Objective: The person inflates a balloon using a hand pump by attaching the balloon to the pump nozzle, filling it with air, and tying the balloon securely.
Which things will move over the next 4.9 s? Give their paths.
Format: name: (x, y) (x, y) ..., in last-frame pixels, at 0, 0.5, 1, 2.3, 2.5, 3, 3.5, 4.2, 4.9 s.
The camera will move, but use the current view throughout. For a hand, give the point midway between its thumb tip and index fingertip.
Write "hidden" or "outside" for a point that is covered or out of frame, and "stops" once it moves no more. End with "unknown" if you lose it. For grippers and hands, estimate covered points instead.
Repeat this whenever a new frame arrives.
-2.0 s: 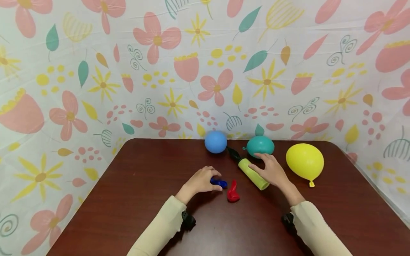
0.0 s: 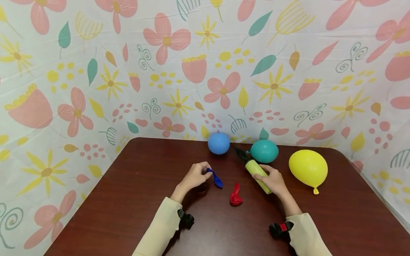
dark blue balloon: (217, 180) (210, 171) (199, 168) (198, 171) (199, 171) (199, 167) (199, 163) (204, 153) (198, 151)
yellow-green hand pump: (257, 174) (252, 172) (246, 179) (247, 182) (247, 183) (249, 184) (247, 183) (246, 179) (240, 179)
left hand: (219, 172) (216, 165) (207, 159) (212, 163) (213, 165) (215, 168) (215, 163) (214, 157) (211, 153)
right hand: (263, 170) (258, 167) (251, 175) (252, 179) unknown

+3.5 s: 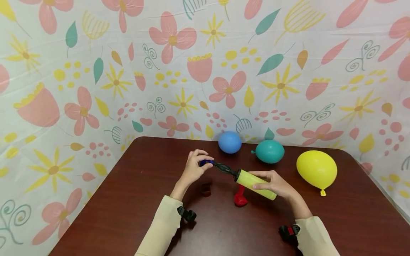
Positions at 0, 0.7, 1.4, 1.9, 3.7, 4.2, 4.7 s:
dark blue balloon: (204, 163) (209, 153) (203, 150) (199, 151) (193, 126) (194, 138) hidden
yellow-green hand pump: (252, 183) (251, 180) (245, 180) (240, 180) (225, 171) (228, 171) hidden
left hand: (220, 163) (219, 158) (215, 152) (217, 148) (204, 137) (209, 138) unknown
right hand: (257, 179) (256, 176) (250, 175) (246, 175) (235, 167) (232, 169) unknown

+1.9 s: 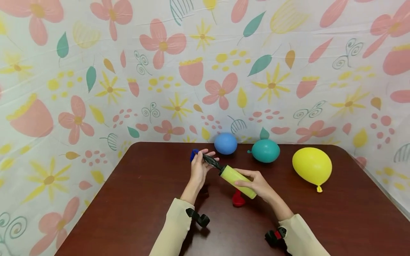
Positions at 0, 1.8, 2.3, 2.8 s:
dark blue balloon: (194, 154) (187, 129) (188, 140) hidden
yellow-green hand pump: (236, 180) (221, 172) (223, 172) hidden
left hand: (212, 150) (198, 139) (203, 140) unknown
right hand: (241, 175) (230, 168) (227, 170) unknown

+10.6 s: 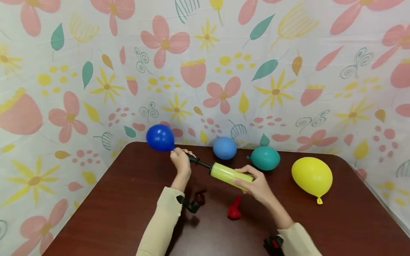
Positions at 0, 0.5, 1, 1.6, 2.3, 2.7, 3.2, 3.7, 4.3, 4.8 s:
dark blue balloon: (160, 138) (156, 131) (141, 128) (173, 130) (179, 138) (184, 138) (197, 137) (208, 138) (200, 139) (202, 143)
yellow-green hand pump: (228, 176) (216, 171) (244, 180) (253, 185) (255, 185) (255, 185) (253, 196) stops
left hand: (186, 147) (182, 140) (169, 140) (190, 150) (200, 158) (203, 159) (212, 160) (223, 161) (222, 161) (228, 161)
right hand: (242, 175) (231, 171) (255, 176) (264, 180) (263, 184) (265, 179) (256, 166) (217, 167) (217, 163) (222, 162)

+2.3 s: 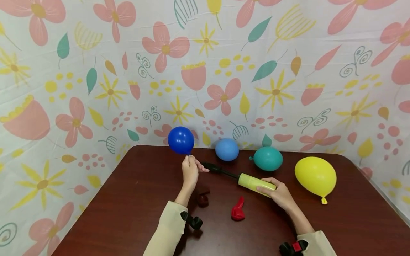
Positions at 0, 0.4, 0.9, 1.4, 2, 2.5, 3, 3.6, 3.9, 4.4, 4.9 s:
dark blue balloon: (181, 140) (186, 140) (199, 138) (209, 139) (202, 141) (203, 144) (204, 145) (185, 138) (182, 137) (212, 144) (215, 144)
yellow-green hand pump: (254, 184) (253, 184) (248, 193) stops
left hand: (202, 159) (205, 160) (214, 161) (224, 161) (223, 162) (229, 162) (230, 162) (210, 153) (202, 152) (223, 165) (226, 165)
right hand: (266, 184) (267, 179) (258, 166) (219, 168) (218, 164) (224, 163) (225, 166) (223, 171) (229, 178) (245, 165) (246, 165)

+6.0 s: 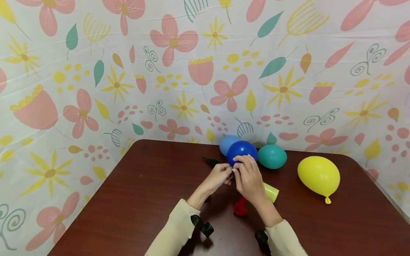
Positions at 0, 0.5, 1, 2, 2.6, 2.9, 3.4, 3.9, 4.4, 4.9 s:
dark blue balloon: (242, 153) (239, 171) (241, 177) (238, 174) (236, 179) (240, 174) (243, 165) stops
left hand: (237, 173) (238, 174) (242, 171) (240, 172) (237, 173) (241, 172) (242, 171) (240, 164) (240, 167) (242, 171)
right hand: (240, 168) (241, 169) (248, 164) (241, 166) (240, 166) (241, 163) (244, 163) (245, 163) (241, 165) (243, 167)

